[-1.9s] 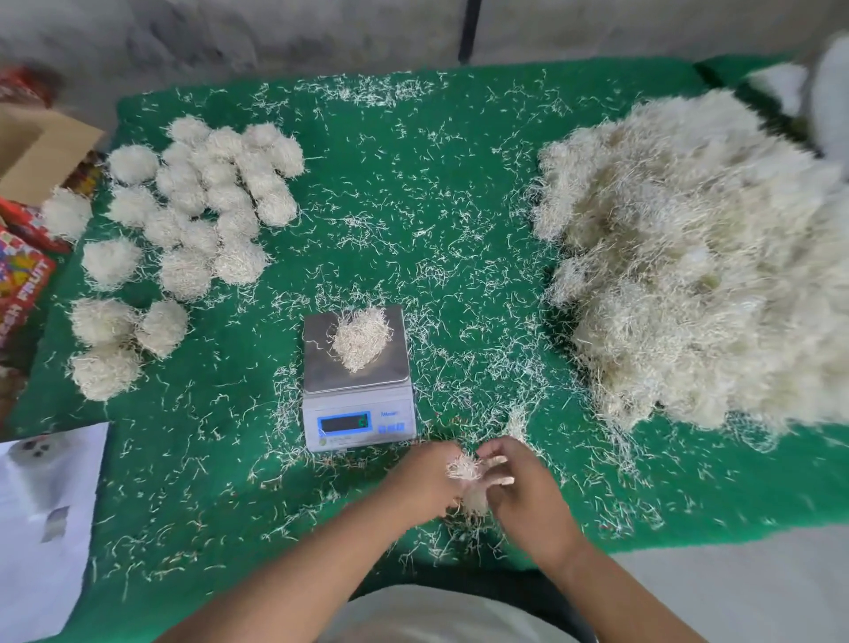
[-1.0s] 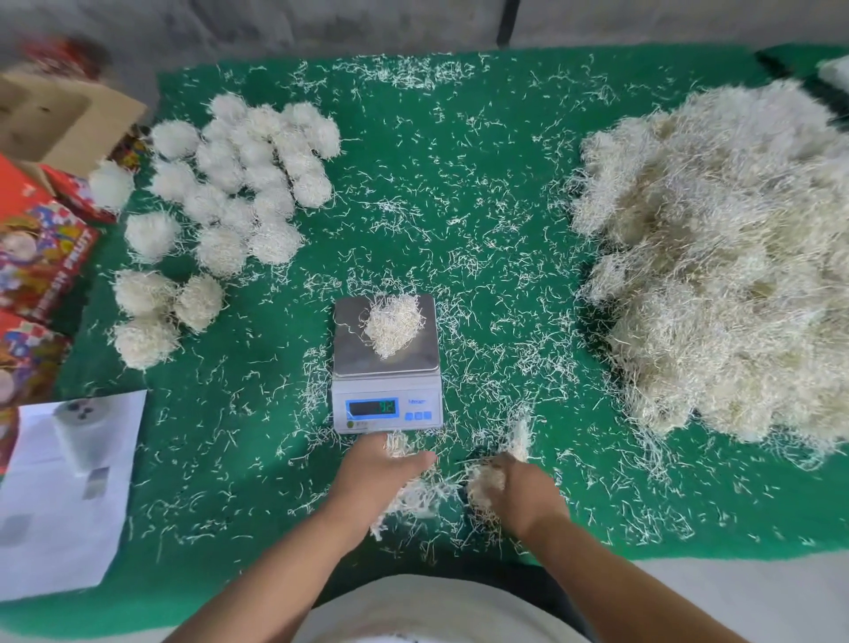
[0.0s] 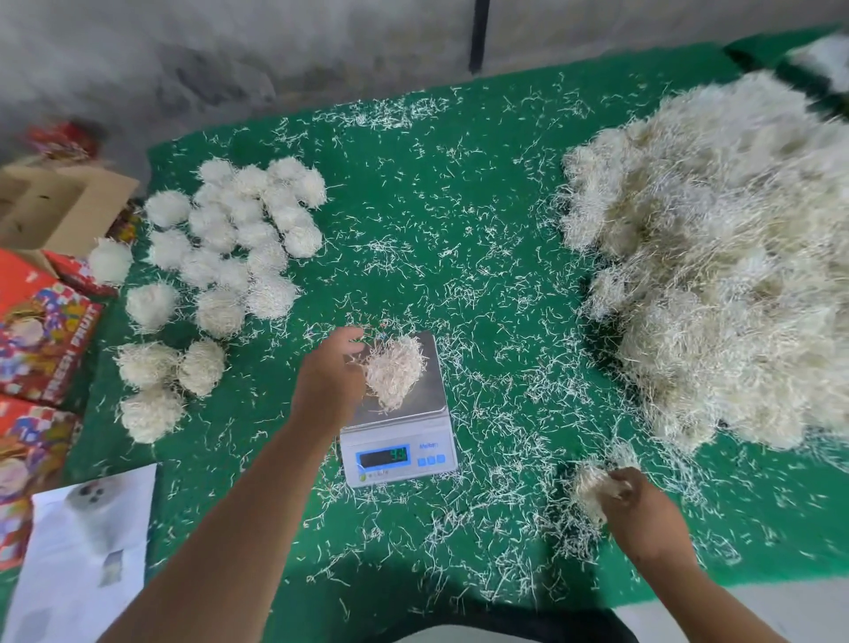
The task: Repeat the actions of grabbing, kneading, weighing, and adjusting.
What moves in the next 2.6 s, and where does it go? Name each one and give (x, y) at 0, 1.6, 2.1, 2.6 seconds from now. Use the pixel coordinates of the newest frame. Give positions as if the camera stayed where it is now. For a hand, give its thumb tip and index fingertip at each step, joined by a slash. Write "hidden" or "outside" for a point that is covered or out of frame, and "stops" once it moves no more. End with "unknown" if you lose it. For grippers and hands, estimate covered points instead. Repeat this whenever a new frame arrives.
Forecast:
loose clump of pale fibers: (594, 489) (651, 428) stops
left hand: (347, 372)/(360, 332) (388, 450)/(337, 411) unknown
right hand: (607, 493)/(611, 478) (609, 491)/(644, 451) unknown

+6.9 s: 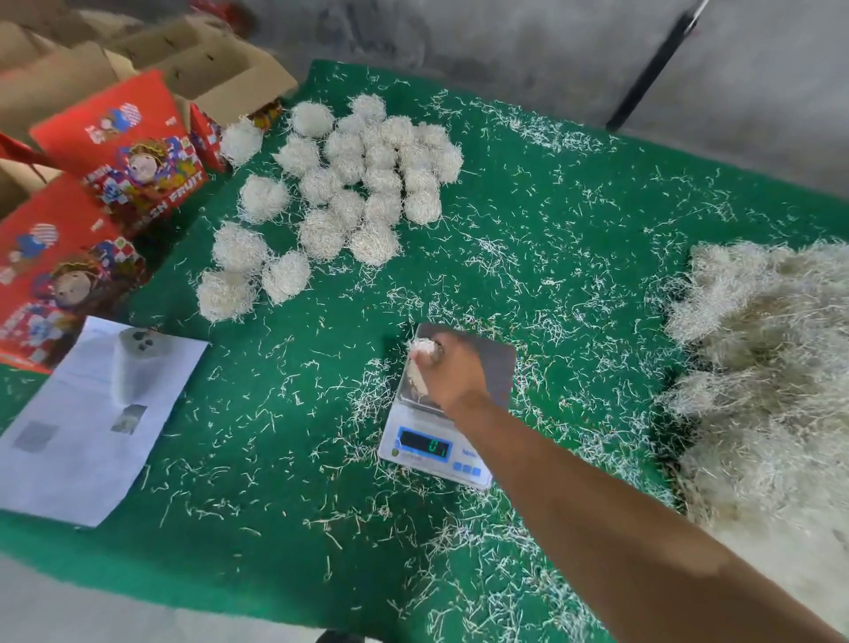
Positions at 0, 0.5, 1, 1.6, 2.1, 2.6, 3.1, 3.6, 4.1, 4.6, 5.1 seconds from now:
ball of pale shredded fibers: hidden hidden (458, 371) (458, 371) (458, 371) (448, 356) (480, 246) (466, 212) (456, 189) stops

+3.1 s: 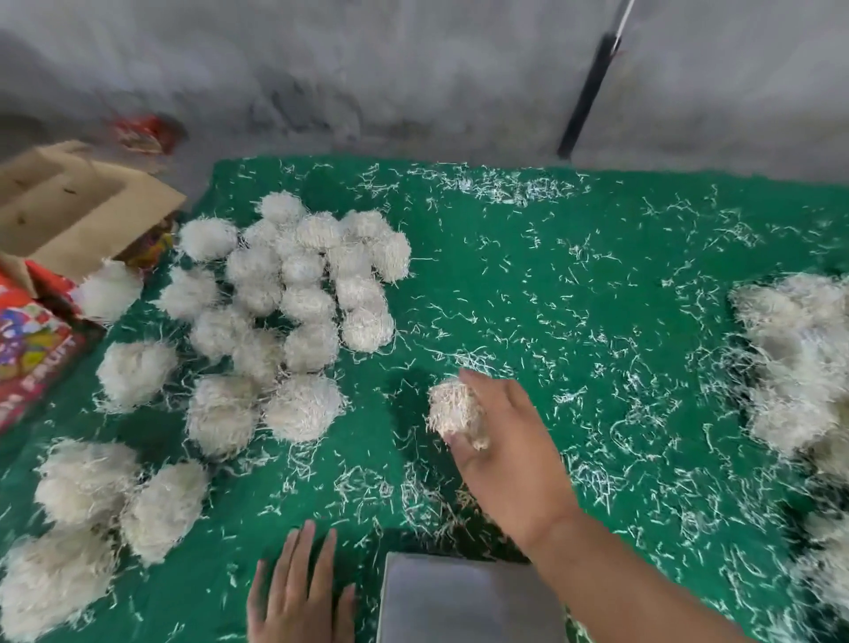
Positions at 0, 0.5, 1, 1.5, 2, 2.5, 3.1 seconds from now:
ball of pale shredded fibers: (455, 411) (425, 334) (407, 289) stops

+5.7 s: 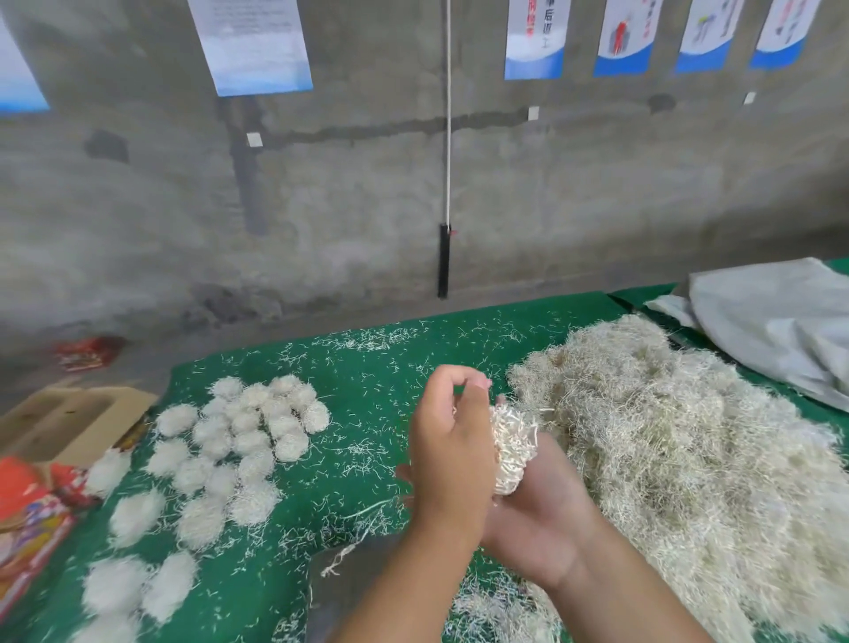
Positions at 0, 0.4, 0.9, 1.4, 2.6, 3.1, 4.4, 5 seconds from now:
ball of pale shredded fibers: (505, 447) (554, 437) (534, 438) (515, 439) (512, 453) (546, 452) (343, 575) (352, 574)
left hand: (478, 378)/(488, 398) (540, 393)/(535, 378) unknown

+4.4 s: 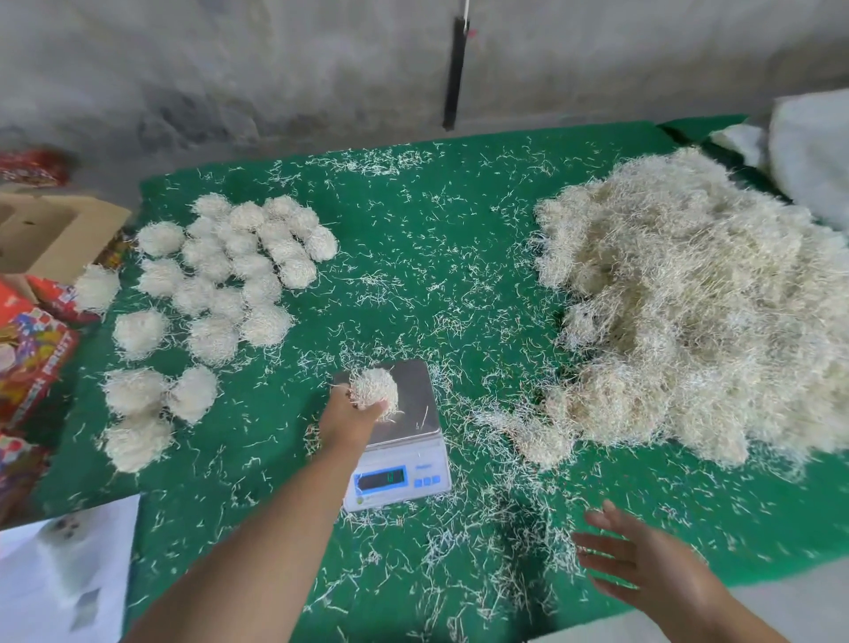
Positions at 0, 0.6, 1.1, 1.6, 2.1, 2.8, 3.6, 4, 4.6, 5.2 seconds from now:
ball of pale shredded fibers: (373, 392) (383, 392) (383, 392) (383, 392) (393, 400) (332, 309) hidden hidden (335, 263) (335, 263)
left hand: (388, 403)/(352, 387) (303, 468)/(287, 457) (313, 469)/(302, 459) (395, 409)/(343, 377) (406, 423)/(390, 384) (339, 324)/(328, 287) unknown
right hand: (598, 506)/(579, 519) (566, 461)/(548, 467) (569, 462)/(551, 468) (667, 533)/(644, 536) unknown

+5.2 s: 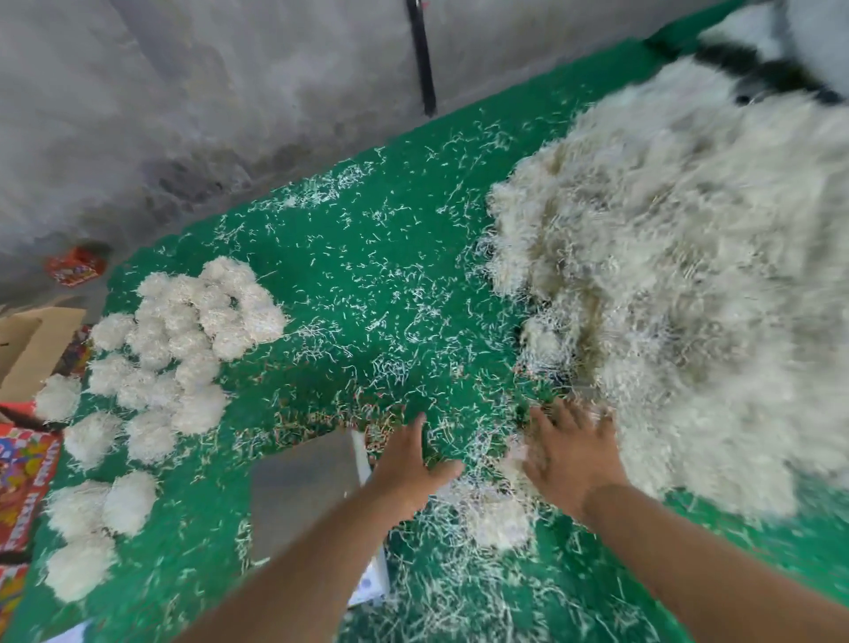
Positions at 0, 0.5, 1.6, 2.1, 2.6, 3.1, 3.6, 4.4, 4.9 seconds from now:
handful of pale shredded fibers: hidden (585, 495) outside outside outside outside outside outside (230, 519)
left hand: (463, 464)/(421, 410) (567, 518)/(553, 465) outside/(356, 613) outside outside/(196, 628) outside/(295, 619) (316, 618)/(353, 619) outside/(276, 593) unknown
right hand: (517, 453)/(530, 396) (615, 499)/(604, 453) (659, 467)/(648, 473) (663, 476)/(691, 436) (307, 601)/(274, 601) (393, 581)/(345, 625) outside/(334, 552) (279, 631)/outside (193, 524)/(249, 461)

